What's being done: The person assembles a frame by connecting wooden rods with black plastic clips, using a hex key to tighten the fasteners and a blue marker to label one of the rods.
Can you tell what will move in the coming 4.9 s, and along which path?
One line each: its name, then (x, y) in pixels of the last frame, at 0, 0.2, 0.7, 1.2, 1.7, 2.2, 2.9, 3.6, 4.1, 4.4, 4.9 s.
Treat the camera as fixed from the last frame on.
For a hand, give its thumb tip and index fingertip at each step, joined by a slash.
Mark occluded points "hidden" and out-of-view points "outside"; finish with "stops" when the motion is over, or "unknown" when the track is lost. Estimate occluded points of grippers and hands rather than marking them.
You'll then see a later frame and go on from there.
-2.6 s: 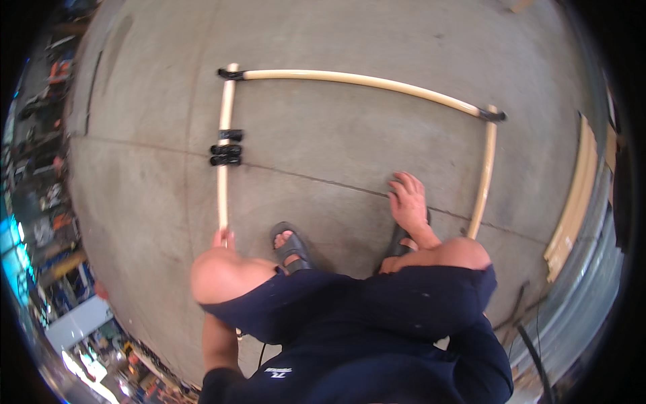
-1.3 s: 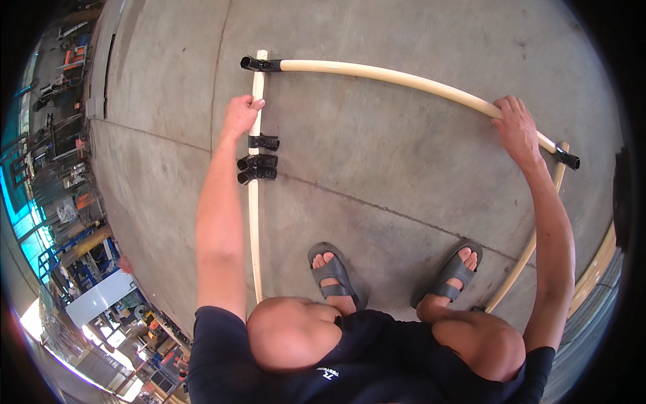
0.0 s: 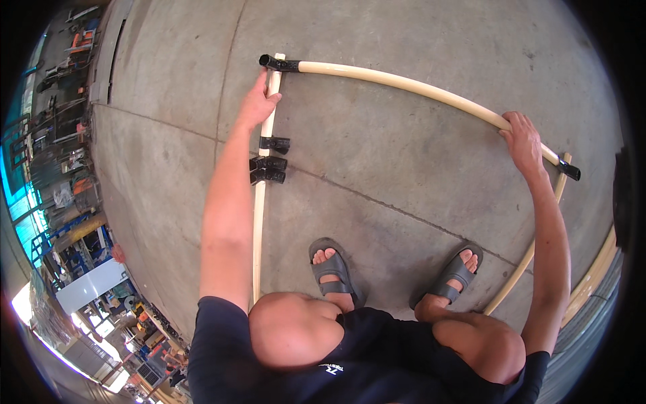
U-shaped frame of wooden rods with black clips: (429, 91) (427, 91) (382, 78) (445, 92) (381, 75) (419, 92) (447, 102) stops
left hand: (279, 94)/(267, 69) (279, 92)/(272, 73) (278, 95)/(271, 79) (283, 91)/(276, 73) (270, 94)/(253, 84) (269, 169)/(251, 158) (224, 179)/(215, 168) (255, 155)/(244, 134) (185, 178)/(173, 166) (157, 206)/(148, 202) (178, 208)/(172, 205)
right hand: (505, 132)/(507, 118) (505, 131)/(507, 117) (375, 81)/(371, 62) (368, 77)/(367, 72) (369, 84)/(368, 67) (470, 215)/(474, 190) (463, 227)/(474, 212) (552, 281)/(557, 288) unknown

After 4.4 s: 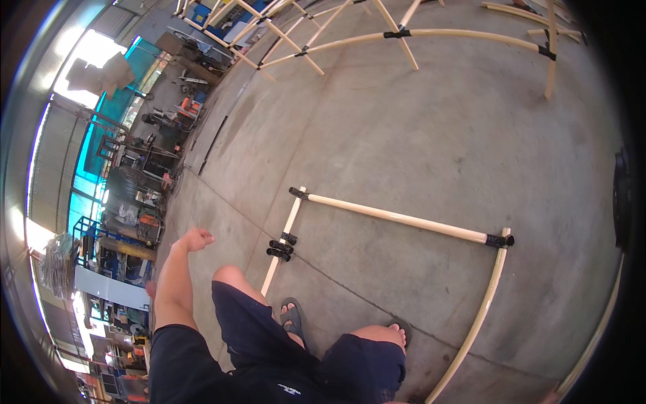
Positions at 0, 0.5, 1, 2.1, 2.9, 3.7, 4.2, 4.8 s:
U-shaped frame of wooden rods with black clips: (394, 217) (394, 217) (394, 217) (389, 209) (383, 208) (384, 209) (381, 208) (377, 208)
single wooden rod: hidden (603, 293) hidden (370, 279) (357, 292) (352, 288) (357, 290) (351, 297)
left hand: (214, 239)/(209, 237) (224, 248)/(221, 248) (259, 280)/(259, 275) (293, 242)/(297, 234) stops

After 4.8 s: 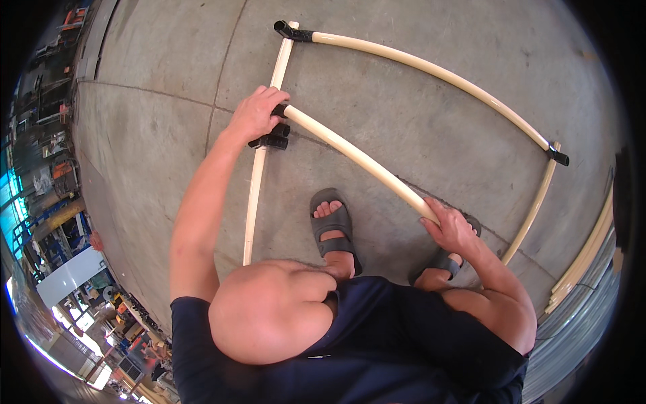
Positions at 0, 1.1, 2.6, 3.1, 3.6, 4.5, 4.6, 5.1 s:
U-shaped frame of wooden rods with black clips: (440, 73) (431, 66) (431, 60) (423, 58) (425, 54) (466, 76) stops
single wooden rod: (406, 194) (447, 129) (447, 129) (447, 129) (447, 129) (456, 127) (479, 150) (479, 150)
left hand: (281, 118)/(284, 102) (272, 183)/(264, 182) (271, 184)/(265, 179) (250, 140)/(249, 135) (280, 100)/(288, 100) (260, 148)/(263, 140) (247, 182)/(254, 167) (323, 312)/(296, 271)
right hand: (426, 225)/(426, 203) (274, 139)/(271, 123) (286, 109)/(287, 94) (290, 113)/(291, 93) (295, 111)/(294, 94) (373, 77)/(363, 65) (402, 44)/(390, 34) (537, 170)/(529, 153)

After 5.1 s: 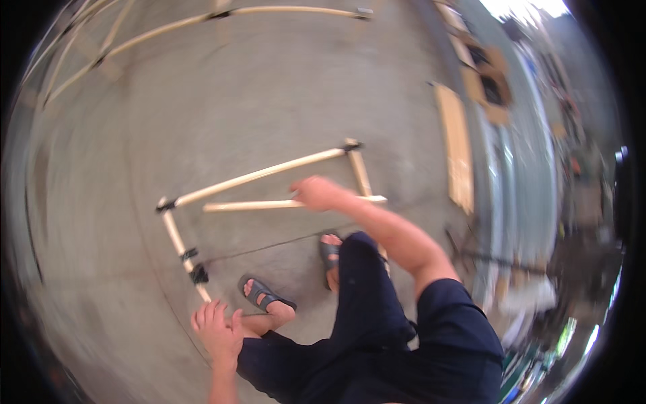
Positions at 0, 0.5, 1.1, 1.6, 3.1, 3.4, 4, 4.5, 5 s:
U-shaped frame of wooden rods with black clips: (260, 174) (260, 174) (260, 174) (260, 174) (260, 174) (260, 174) (212, 292) (189, 294) (244, 202)
single wooden rod: (293, 204) (293, 204) (293, 204) (293, 204) (293, 204) (293, 204) (360, 219) (364, 208) (373, 249)
black plastic clip: (189, 255) (189, 255) (189, 255) (189, 255) (189, 255) (189, 255) (189, 255) (187, 255) (169, 326)
left hand: (240, 313)/(224, 307) (248, 366)/(238, 354) (170, 385)/(168, 382) outside outside (224, 349)/(213, 343) (207, 307)/(202, 309) (213, 309)/(208, 310) (213, 366)/(208, 367)
right hand: (297, 199)/(294, 193) (349, 338)/(349, 328) (413, 394)/(412, 389) outside (398, 320)/(401, 308) (361, 235)/(363, 222) (381, 241)/(385, 235) (387, 246)/(393, 239) (386, 305)/(393, 297)

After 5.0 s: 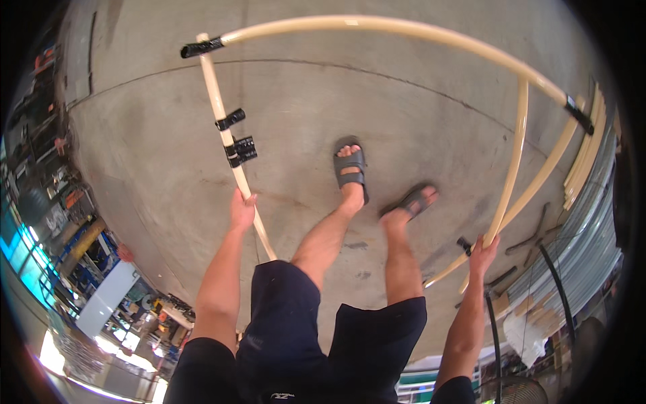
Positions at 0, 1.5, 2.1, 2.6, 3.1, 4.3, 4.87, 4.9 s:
U-shaped frame of wooden rods with black clips: (404, 27) (233, 107) (184, 117) (184, 117) (184, 118) (183, 120) (176, 122) (177, 121)
single wooden rod: (515, 167) (283, 195) (246, 213) (252, 217) (188, 182) (192, 178) (137, 189) (137, 189)
black plastic clip: (230, 119) (154, 168) (148, 168) (148, 168) (148, 168) (148, 167) (145, 171) (145, 171)
left hand: (255, 196)/(249, 195) (175, 208)/(172, 206) (159, 186)/(158, 181) (155, 174)/(156, 171) (150, 169)/(147, 165) (155, 166)/(152, 158) (146, 165)/(153, 160) (146, 164)/(153, 159)
right hand: (481, 237)/(492, 232) (297, 242)/(305, 239) (270, 221)/(280, 219) (277, 257)/(284, 259) (228, 191)/(230, 188) (230, 192)/(229, 186) (156, 170)/(153, 162) (155, 169)/(152, 160)

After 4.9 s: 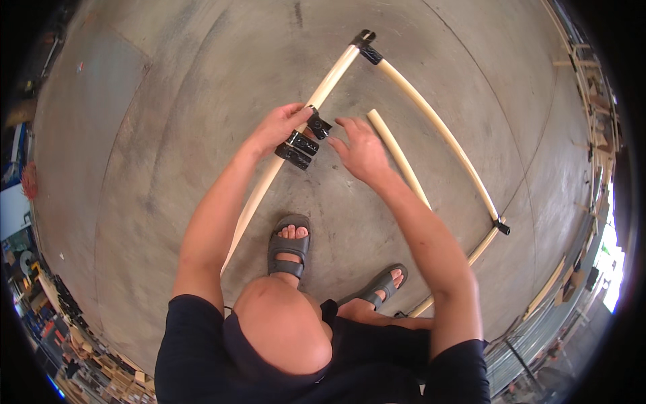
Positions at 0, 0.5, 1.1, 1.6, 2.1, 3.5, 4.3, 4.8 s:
U-shaped frame of wooden rods with black clips: (447, 136) (443, 130) (447, 132) (446, 130) (438, 136) (410, 138) stops
black plastic clip: (318, 123) (311, 120) (307, 119) (305, 122) (295, 120) (521, 224) (521, 224) hidden
left hand: (312, 109)/(315, 113) (304, 107)/(313, 116) (310, 122)/(306, 111) (310, 121)/(307, 120) (297, 117)/(300, 119) outside (551, 336)/(539, 318) (581, 243)/(568, 228)
right hand: (334, 141)/(341, 120) (320, 137)/(320, 115) (319, 136)/(319, 115) (321, 137)/(317, 115) (311, 143)/(309, 128) outside/(413, 389) outside outside

